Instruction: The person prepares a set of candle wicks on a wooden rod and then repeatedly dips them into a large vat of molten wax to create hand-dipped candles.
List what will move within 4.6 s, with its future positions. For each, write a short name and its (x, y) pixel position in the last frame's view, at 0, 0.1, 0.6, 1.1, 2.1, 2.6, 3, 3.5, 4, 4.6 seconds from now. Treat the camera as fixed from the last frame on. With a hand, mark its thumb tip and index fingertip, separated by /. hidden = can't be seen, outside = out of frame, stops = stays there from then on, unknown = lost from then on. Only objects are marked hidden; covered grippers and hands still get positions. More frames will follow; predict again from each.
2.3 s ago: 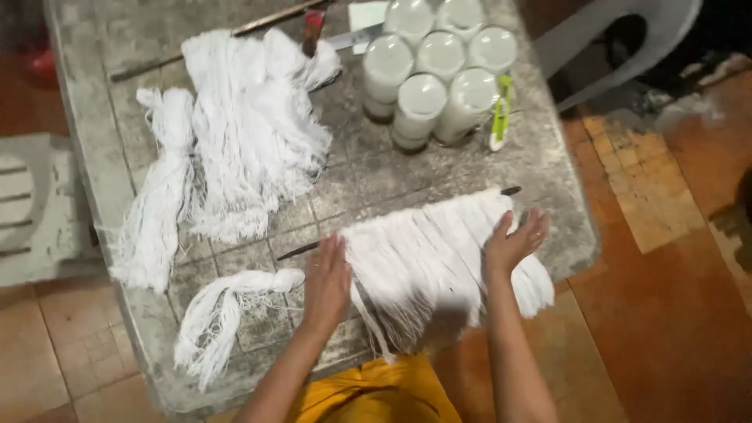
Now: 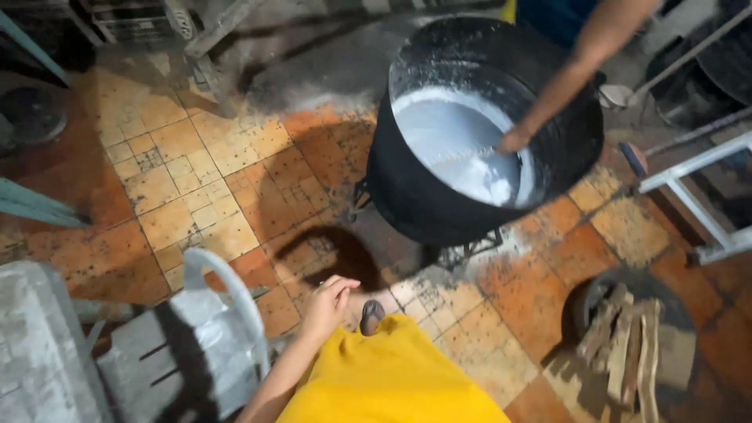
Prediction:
left hand: (344, 292)/(358, 287) (338, 260)/(351, 253) (237, 99)/(246, 95) outside outside outside outside outside outside outside

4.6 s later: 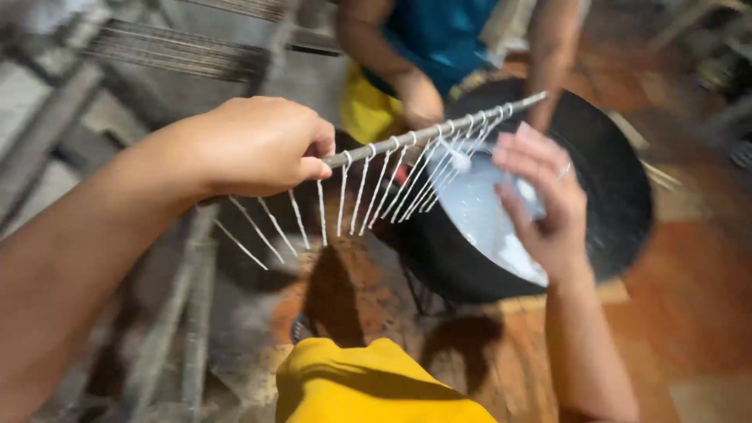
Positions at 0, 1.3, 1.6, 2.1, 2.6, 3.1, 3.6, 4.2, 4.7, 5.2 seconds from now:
thin wooden rod with hanging candle wicks: (335, 160) (681, 190) (652, 158) (655, 171) (644, 176) (623, 182) (630, 187) (637, 190) (642, 182) (522, 178)
left hand: (325, 172)/(317, 171) (663, 192)/(647, 184) (751, 193)/(735, 172) (729, 160)/(719, 157) (711, 158)/(697, 153) (638, 184)/(628, 177) (598, 203)/(586, 195) (641, 194)/(633, 190) (640, 186)/(631, 183) (526, 180)/(524, 178)
right hand: (496, 190)/(491, 164) outside outside outside (741, 156)/(740, 148) (722, 158)/(719, 154) (726, 169)/(721, 168) (726, 171)/(719, 169) (734, 168)/(730, 159) (621, 227)/(620, 218)

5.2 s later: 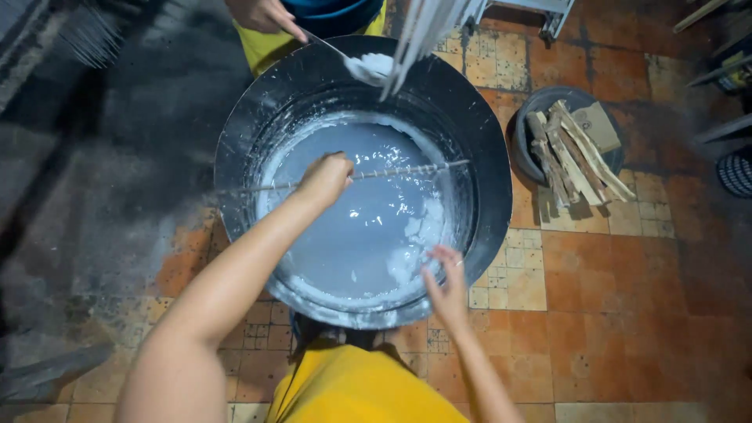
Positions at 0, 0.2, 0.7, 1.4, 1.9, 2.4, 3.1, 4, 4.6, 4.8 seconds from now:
thin wooden rod with hanging candle wicks: (344, 179) (353, 168) (349, 215) (353, 223) (355, 220) (344, 193) (352, 181) (339, 207) (326, 225) (326, 231)
left hand: (348, 182)/(347, 180) (343, 172)/(342, 170) (335, 221)/(345, 216) (342, 227)/(350, 225) (345, 223)/(350, 223) (346, 196)/(346, 193) (361, 189)/(358, 180) (342, 215)/(339, 204) (385, 228)/(379, 214) (381, 232)/(376, 222)
right hand: (424, 265)/(426, 254) (405, 274)/(404, 264) (398, 265)/(397, 256) (397, 264)/(402, 256) (400, 258)/(399, 254) (398, 265)/(396, 264) (469, 183)/(469, 167) (464, 205)/(467, 195) (444, 222)/(445, 213) (439, 228)/(440, 218)

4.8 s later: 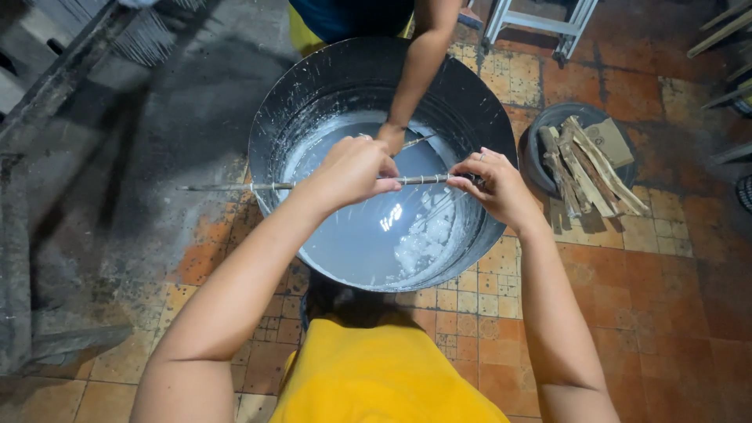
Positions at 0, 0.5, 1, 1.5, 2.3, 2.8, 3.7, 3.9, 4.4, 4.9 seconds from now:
thin wooden rod with hanging candle wicks: (347, 183) (361, 186) (365, 184) (359, 179) (359, 212) (361, 198) (368, 129) (355, 139) (351, 140) (375, 165)
left hand: (396, 187)/(391, 180) (372, 190)/(372, 183) (379, 189)/(375, 184) (358, 181)/(355, 178) (353, 214)/(355, 215) (361, 200)/(360, 200) (378, 134)/(374, 122) (372, 143)/(367, 131) (373, 148)/(367, 140) (393, 172)/(385, 164)
right hand: (448, 183)/(450, 176) (463, 187)/(463, 181) (458, 193)/(461, 170) (418, 237)/(416, 224) (415, 228)/(416, 221) (417, 226)/(416, 224) (452, 143)/(452, 118) (466, 155)/(465, 133) (473, 152)/(476, 138) (477, 171)/(479, 158)

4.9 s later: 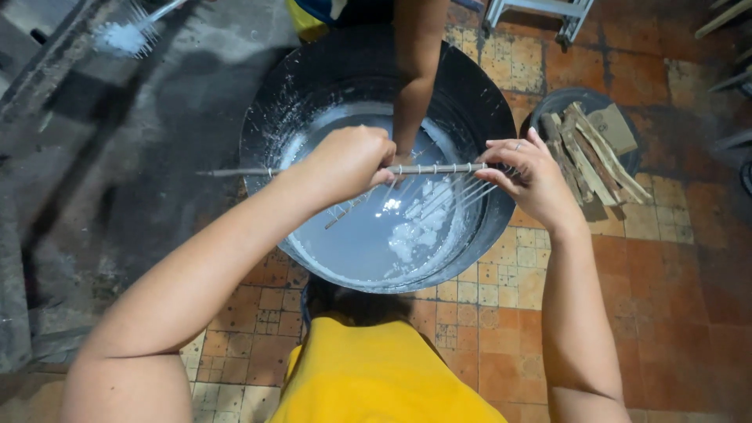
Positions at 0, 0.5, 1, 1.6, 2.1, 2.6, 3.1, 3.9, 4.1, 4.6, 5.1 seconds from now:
thin wooden rod with hanging candle wicks: (370, 170) (397, 194) (367, 166) (357, 201) (359, 211) (356, 167) (357, 129) (361, 166) (363, 168) (368, 174) (372, 182)
left hand: (389, 178)/(381, 169) (398, 200)/(390, 194) (373, 168)/(371, 165) (349, 204)/(356, 202) (352, 214)/(358, 213) (351, 167)/(358, 168) (359, 135)/(361, 128) (365, 172)/(360, 161) (368, 174)/(363, 163) (378, 181)/(372, 173) (382, 189)/(376, 181)
right hand: (478, 175)/(480, 161) (501, 198)/(498, 191) (433, 242)/(433, 233) (417, 229)/(416, 222) (415, 232)/(416, 226) (413, 234)/(415, 227) (487, 138)/(490, 119) (448, 172)/(446, 156) (447, 176)/(447, 159) (439, 183)/(439, 170) (442, 189)/(446, 177)

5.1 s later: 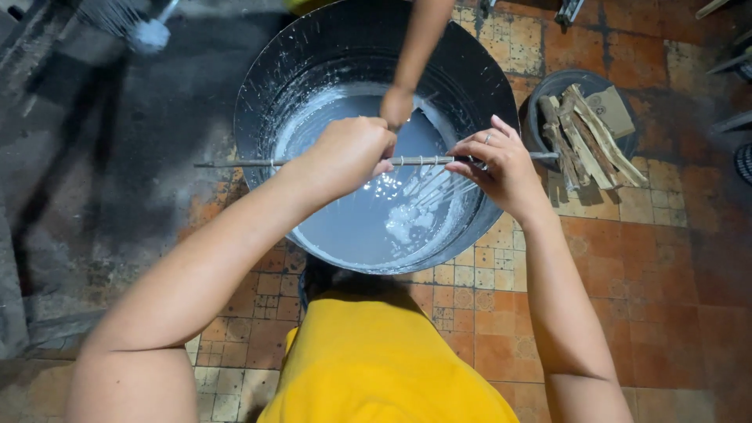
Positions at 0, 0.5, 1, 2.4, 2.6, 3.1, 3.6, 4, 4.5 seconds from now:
thin wooden rod with hanging candle wicks: (376, 161) (355, 139) (355, 176) (362, 118) (369, 127) (378, 141) (377, 147) (377, 151) (384, 156)
left hand: (386, 168)/(380, 160) (359, 143)/(358, 137) (356, 172)/(356, 175) (367, 118)/(366, 120) (374, 124)/(370, 125) (381, 146)/(377, 132) (399, 148)/(392, 140) (348, 155)/(344, 149) (376, 158)/(373, 147)
right hand: (448, 167)/(452, 155) (426, 187)/(424, 170) (399, 192)/(399, 183) (433, 125)/(434, 105) (443, 130)/(441, 113) (458, 143)/(453, 134) (456, 149)/(451, 140) (461, 153)/(454, 145) (464, 163)/(459, 153)

